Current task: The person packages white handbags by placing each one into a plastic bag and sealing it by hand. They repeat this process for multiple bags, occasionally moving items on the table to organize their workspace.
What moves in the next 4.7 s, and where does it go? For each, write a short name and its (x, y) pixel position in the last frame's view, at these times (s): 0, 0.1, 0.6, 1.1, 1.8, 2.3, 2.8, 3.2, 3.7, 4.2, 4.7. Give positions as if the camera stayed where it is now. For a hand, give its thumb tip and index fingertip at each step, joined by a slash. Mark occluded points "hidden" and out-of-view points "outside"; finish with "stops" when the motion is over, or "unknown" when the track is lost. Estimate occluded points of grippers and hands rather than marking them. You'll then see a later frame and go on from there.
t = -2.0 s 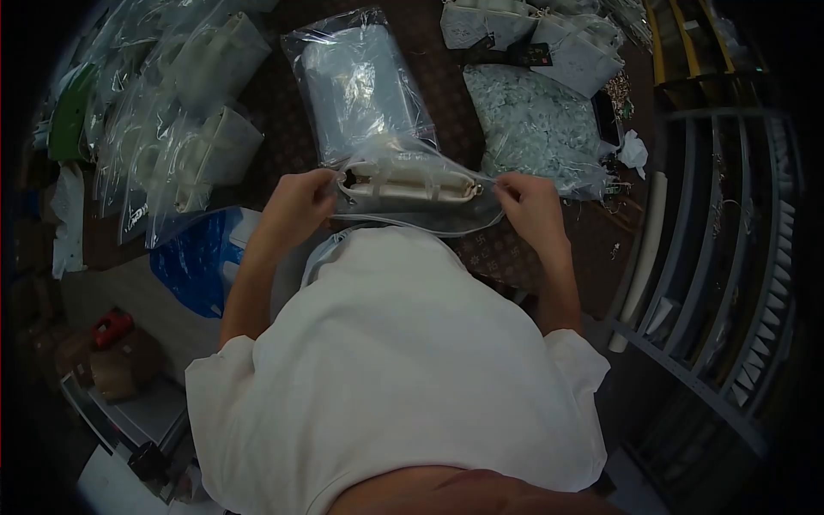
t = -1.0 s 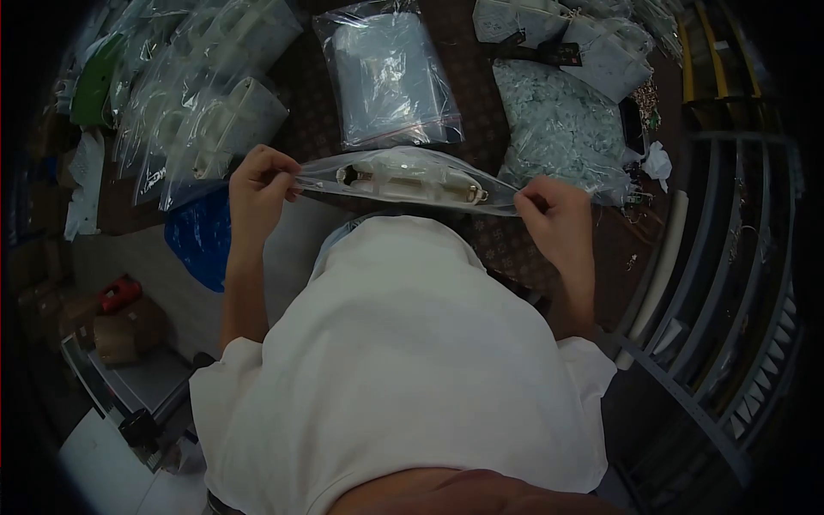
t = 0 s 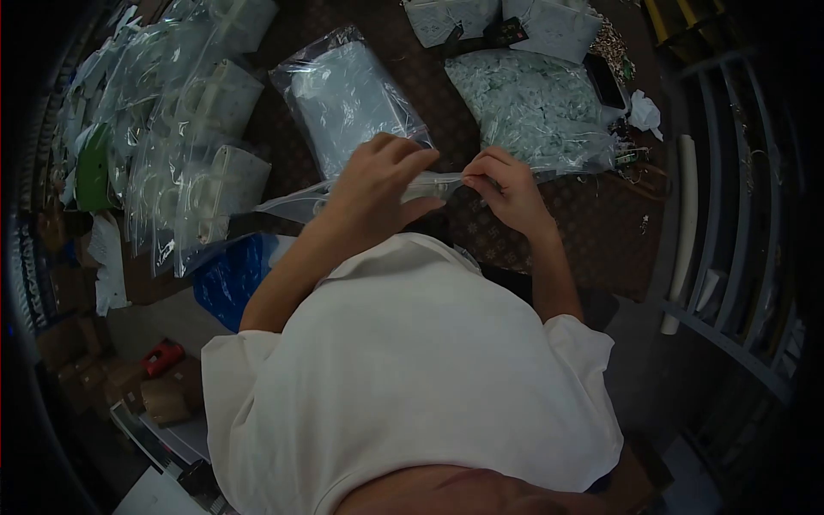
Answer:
white handbag: (418, 193) (352, 191) (353, 187) (382, 196) (361, 203) (288, 158) (162, 148) stops
clear plastic bag: (315, 202) (322, 200) (326, 196) (385, 189) (359, 200) (271, 147) (156, 160) stops
clear plastic bag: hidden hidden hidden hidden hidden hidden hidden (341, 112) (350, 115) (384, 115) (354, 131)
left hand: (425, 193)/(434, 158) (442, 189)/(448, 168) (453, 180)/(458, 174) (297, 205)/(297, 199) (276, 228)/(264, 204) (224, 152)/(220, 152) (152, 181)/(156, 187) (180, 163)/(153, 166) (324, 149)/(324, 136) (389, 114)/(387, 98) (322, 106)/(322, 100)
right hand: (469, 181)/(470, 177) (474, 180)/(476, 176) (474, 176)/(475, 173) (484, 162)/(483, 160) (475, 156)/(473, 155) (496, 141)/(493, 134) (385, 155)/(383, 148) (409, 144)/(416, 141) (423, 145)/(422, 143) (465, 51)/(418, 27) (396, 111)/(395, 115)

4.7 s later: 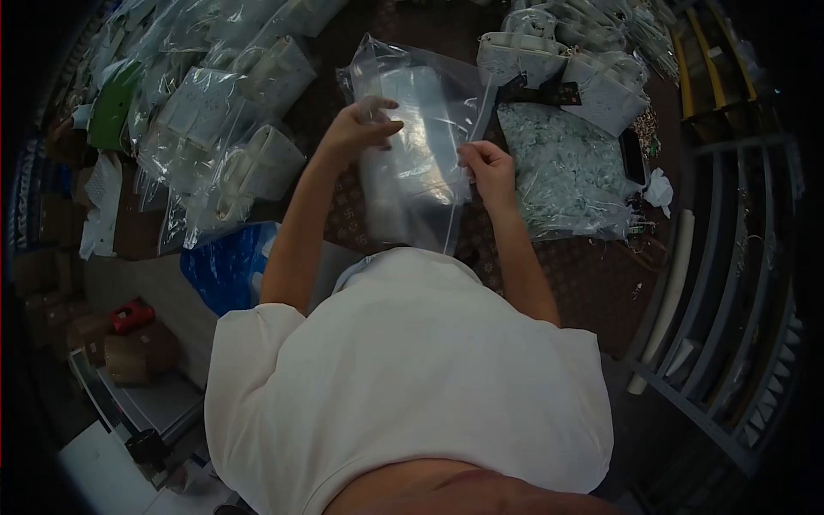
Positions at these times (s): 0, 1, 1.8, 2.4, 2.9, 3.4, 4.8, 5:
white handbag: (520, 61) (520, 61) (520, 61) (520, 61) (520, 61) (520, 61) (423, 166) (435, 152)
clear plastic bag: (418, 154) (441, 158) (445, 161) (450, 140) (429, 140) (395, 85) (383, 105) (382, 123)
left hand: (397, 122)/(395, 114) (432, 174)/(432, 172) (399, 138)/(400, 143) (391, 154)/(384, 158) (356, 103)/(364, 108) (352, 68)/(350, 75) (371, 156)/(369, 152) (373, 182)/(369, 184)
right hand: (462, 147)/(457, 150) (432, 168)/(434, 174) (432, 189)/(439, 194) (512, 128)/(517, 123) (449, 193)/(444, 176) (524, 61)/(523, 68) (462, 161)/(447, 155) (471, 162)/(454, 152)

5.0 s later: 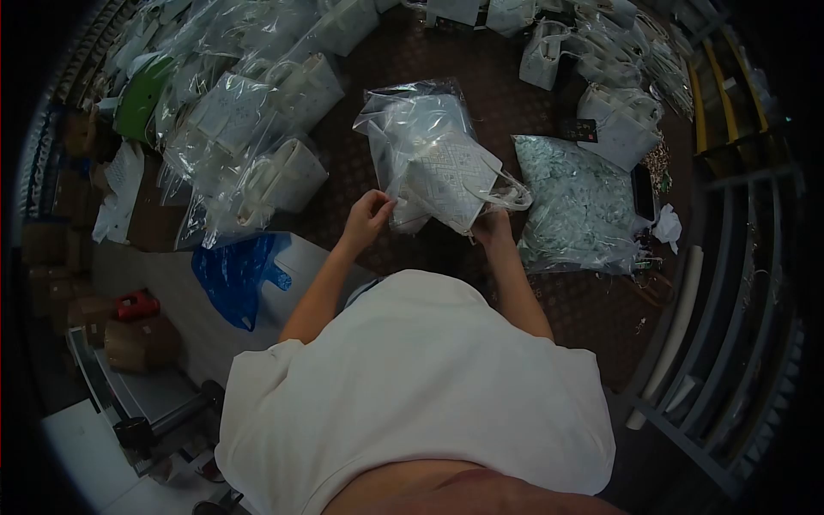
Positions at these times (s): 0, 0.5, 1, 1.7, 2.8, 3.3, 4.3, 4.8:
white handbag: (453, 180) (441, 170) (443, 175) (446, 259) (448, 257) (446, 248) (438, 258) (482, 269)
clear plastic bag: (406, 148) (389, 154) (429, 173) (444, 246) (450, 248) (451, 246) (437, 253) (374, 245)
left hand: (392, 204)/(388, 206) (437, 206)/(434, 206) (448, 269)/(456, 272) (402, 243)/(407, 240) (386, 241)/(384, 234) (365, 242)/(371, 241) (370, 269)/(388, 235) (500, 267)/(511, 250)
right hand: (487, 192)/(472, 182) (449, 222)/(448, 202) (488, 190)/(483, 170) (459, 210)/(468, 214) (510, 259)/(514, 252) (541, 246)/(543, 242) (517, 261)/(519, 256) (524, 263)/(525, 260)

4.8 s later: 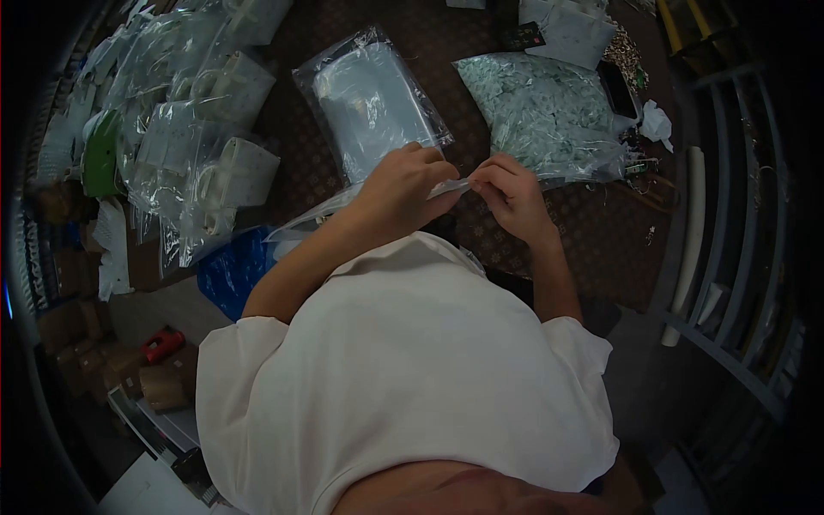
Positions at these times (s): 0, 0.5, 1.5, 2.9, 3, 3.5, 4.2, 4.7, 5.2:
white handbag: (431, 206) (359, 206) (383, 202) (241, 89) stops
clear plastic bag: (324, 212) (319, 215) (399, 196) (223, 97) stops
clear plastic bag: hidden hidden hidden (376, 120) (377, 119) (421, 146) (358, 111) (368, 128) (391, 131)
left hand: (447, 197)/(454, 176) (448, 192)/(450, 187) (314, 228)/(305, 200) (330, 126)/(330, 115) (327, 132)/(328, 122) (383, 168)/(375, 134) (331, 98)/(334, 101) (351, 104)/(352, 107) (341, 115)/(326, 99)
right hand: (478, 186)/(476, 184) (480, 181)/(479, 178) (483, 164)/(482, 163) (426, 149)/(430, 142) (432, 146)/(434, 141) (479, 122)/(485, 127) (432, 145)/(425, 100) (405, 132)/(424, 113) (432, 142)/(433, 151)

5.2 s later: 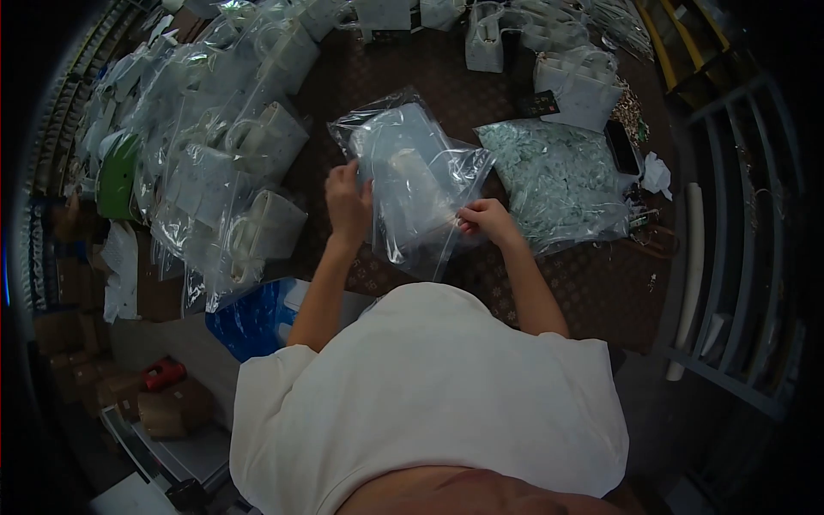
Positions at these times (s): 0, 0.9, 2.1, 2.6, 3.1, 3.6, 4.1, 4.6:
white handbag: (575, 91) (575, 91) (577, 90) (537, 168) (444, 193) (427, 195) (424, 200) (426, 203)
clear plastic bag: (422, 200) (391, 168) (407, 148) (390, 148) (351, 150) (360, 162) (350, 170) (352, 171)
left hand: (377, 182)/(363, 166) (393, 193)/(391, 192) (378, 142)/(380, 148) (380, 136)/(379, 137) (391, 202)/(390, 190) (375, 216)/(371, 203) (380, 193)/(378, 186) (382, 180)/(381, 172)
right hand: (459, 210)/(459, 218) (440, 189)/(447, 189) (568, 75)/(600, 109) (557, 208)/(555, 184) (461, 239)/(455, 223) (452, 244)/(446, 227) (432, 245)/(427, 239) (446, 244)/(441, 230)

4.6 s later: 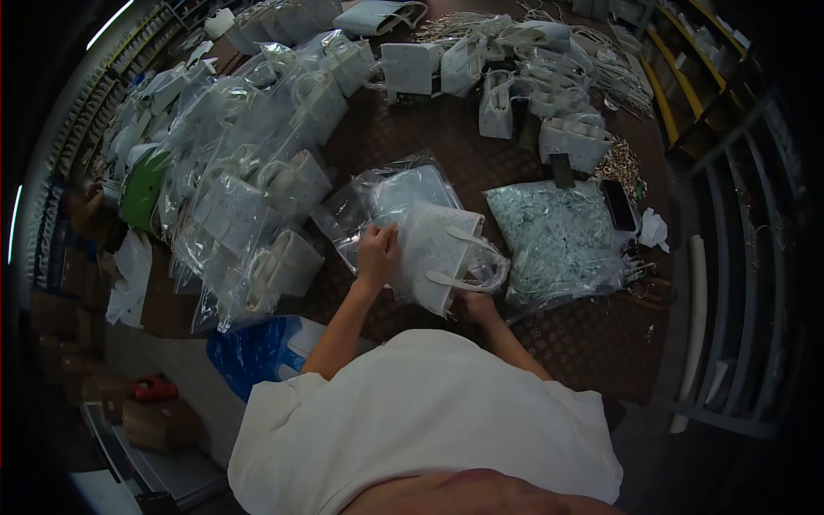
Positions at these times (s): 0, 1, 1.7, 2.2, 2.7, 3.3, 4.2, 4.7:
white handbag: (435, 257) (424, 244) (428, 234) (416, 316) (421, 318) (422, 316) (419, 319) (414, 320)
clear plastic bag: (371, 221) (396, 229) (416, 231) (418, 304) (430, 307) (422, 307) (422, 313) (426, 313)
left hand: (397, 233)/(397, 225) (377, 260)/(373, 260) (433, 299)/(431, 295) (384, 308)/(388, 301) (380, 304)/(381, 301) (401, 290)/(399, 289) (367, 317)/(365, 310) (354, 324)/(360, 312)
right hand: (451, 296)/(447, 283) (434, 289)/(433, 286) (441, 274)/(443, 258) (452, 316)/(439, 305) (472, 272)/(474, 269) (448, 293)/(456, 276) (480, 305)/(487, 305) (500, 298)/(505, 298)

